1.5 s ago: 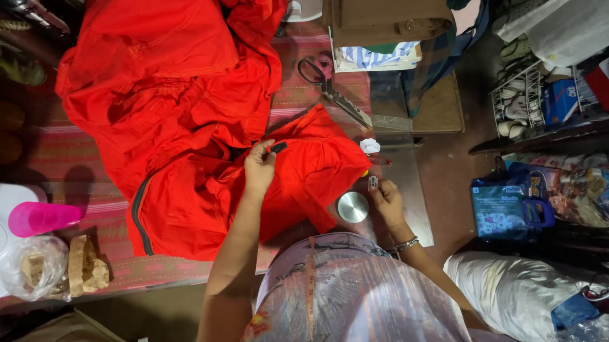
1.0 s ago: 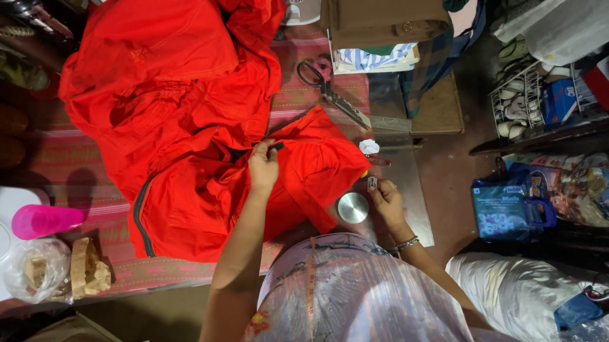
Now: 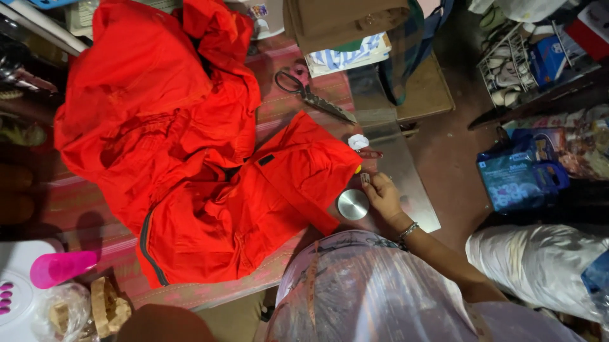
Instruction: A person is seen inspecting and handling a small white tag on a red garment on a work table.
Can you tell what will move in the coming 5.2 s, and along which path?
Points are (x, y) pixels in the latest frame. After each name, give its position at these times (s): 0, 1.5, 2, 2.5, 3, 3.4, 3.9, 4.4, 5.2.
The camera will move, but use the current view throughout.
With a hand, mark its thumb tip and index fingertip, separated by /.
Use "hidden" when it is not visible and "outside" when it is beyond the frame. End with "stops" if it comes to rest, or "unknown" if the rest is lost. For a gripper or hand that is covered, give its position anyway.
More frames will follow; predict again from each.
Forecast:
red zippered garment: (185, 154) (172, 165) (170, 167) (165, 170) (166, 174) (166, 174) (167, 175) (169, 174) (168, 179)
small silver razor blade: (365, 179) (326, 163) (283, 151) (283, 161) (282, 181) stops
left hand: (276, 228)/(286, 216) (277, 176)/(276, 172) (275, 176)/(265, 169) (274, 187)/(274, 183) (269, 189)/(271, 188) (268, 190)/(270, 189) (265, 193)/(264, 191) (259, 193)/(258, 190) (268, 185)/(270, 184)
right hand: (363, 182)/(368, 187) (324, 167)/(324, 167) (281, 155)/(282, 156) (280, 168)/(284, 169) (280, 187)/(285, 184) (279, 188)/(285, 187) (276, 190)/(281, 186) (274, 194)/(279, 188) (274, 188)/(277, 185)

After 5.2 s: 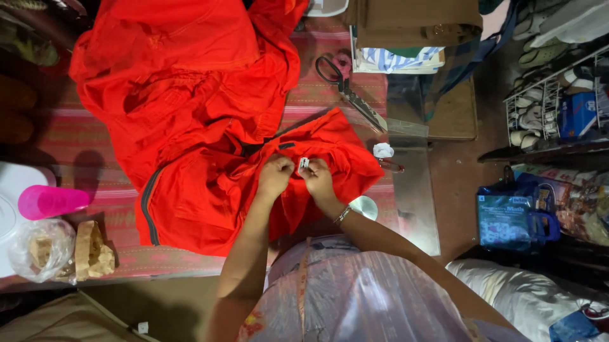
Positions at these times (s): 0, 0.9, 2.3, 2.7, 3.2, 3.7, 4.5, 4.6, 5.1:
small silver razor blade: (304, 164) (301, 163) (301, 164) (295, 167) (298, 163) (315, 170) (326, 180) (326, 176) (323, 167)
left hand: (293, 164)/(295, 163) (289, 165)/(290, 161) (293, 163)/(296, 161) (288, 164)/(292, 161) (287, 166)/(288, 163) (294, 177)/(296, 177) (302, 196)/(304, 190) (302, 185)/(301, 181) (286, 177)/(286, 171)
right hand: (298, 169)/(302, 166) (297, 169)/(303, 169) (294, 169)/(300, 169) (291, 174)/(298, 172) (291, 167)/(297, 169) (311, 176)/(313, 172) (328, 178)/(330, 178) (328, 178)/(330, 177) (322, 172)/(327, 171)

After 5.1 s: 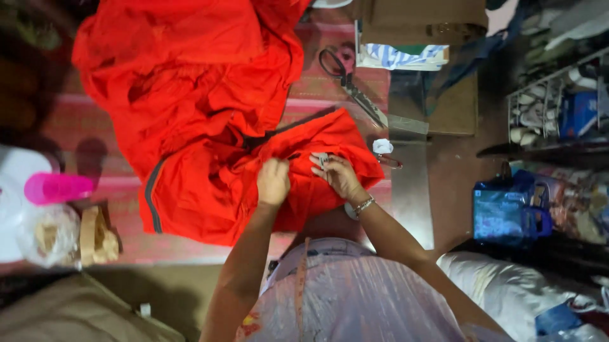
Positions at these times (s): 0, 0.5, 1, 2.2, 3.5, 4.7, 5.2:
small silver razor blade: (323, 160) (308, 179) (320, 163) (313, 156) (312, 154) (305, 156) (304, 155)
left hand: (286, 168)/(286, 163) (294, 171)/(290, 167) (297, 165)/(295, 164) (298, 154)/(300, 153) (298, 161)/(298, 160) (293, 157)/(296, 156) (293, 157)/(296, 156)
right hand: (322, 164)/(326, 164) (305, 185)/(308, 187) (315, 168)/(318, 170) (308, 160)/(312, 163) (306, 159)/(312, 165) (300, 161)/(307, 164) (299, 159)/(305, 163)

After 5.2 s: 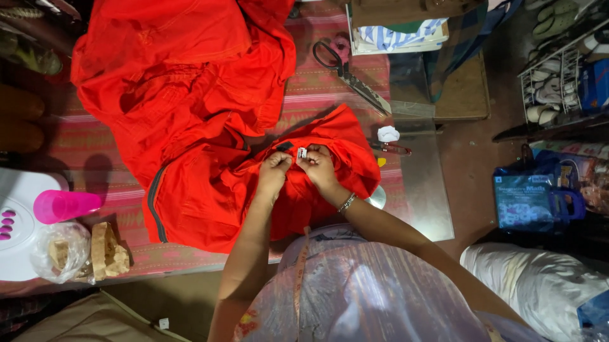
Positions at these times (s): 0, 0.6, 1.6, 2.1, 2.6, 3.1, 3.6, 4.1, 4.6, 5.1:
small silver razor blade: (302, 154) (300, 158) (310, 160) (336, 160) (296, 140) (332, 176) (338, 169) (331, 171) (335, 178) (341, 191)
left hand: (290, 157)/(293, 156) (291, 158)/(294, 157) (299, 168)/(297, 164) (316, 184)/(313, 178) (303, 174)/(299, 172) (309, 172)/(305, 170) (319, 183)/(314, 179) (323, 181)/(320, 176) (325, 188)/(323, 187) (334, 203)/(329, 198)
right hand: (297, 159)/(303, 162) (298, 163)/(302, 162) (306, 165)/(308, 163) (336, 167)/(337, 165) (296, 146)/(298, 145) (332, 179)/(339, 182) (334, 176)/(335, 173) (328, 174)/(330, 175) (334, 182)/(337, 186) (343, 196)/(349, 206)

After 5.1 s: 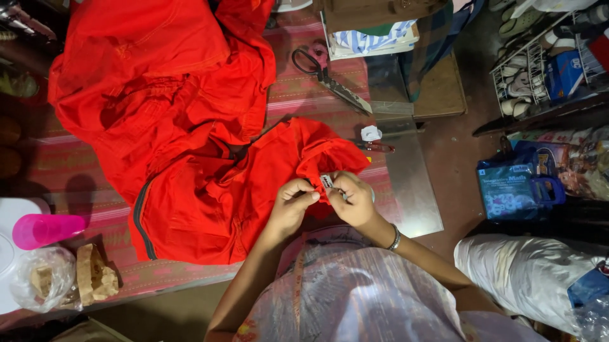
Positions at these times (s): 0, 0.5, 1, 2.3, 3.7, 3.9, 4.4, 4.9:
small silver razor blade: (326, 181) (326, 184) (326, 182) hidden hidden (312, 169) (314, 182) (316, 185)
left hand: (321, 195)/(315, 190) (319, 200)/(312, 194) (322, 201)/(315, 197) (305, 191)/(301, 185) (304, 188)/(298, 186) (304, 187)/(300, 183) (309, 187)/(309, 185) (310, 189)/(308, 188)
right hand: (329, 186)/(335, 195) (327, 188)/(334, 198) (327, 184)/(333, 194) (314, 210)/(316, 198) (322, 175)/(330, 173) (314, 171)/(319, 171) (312, 187)/(317, 184) (314, 192)/(319, 191)

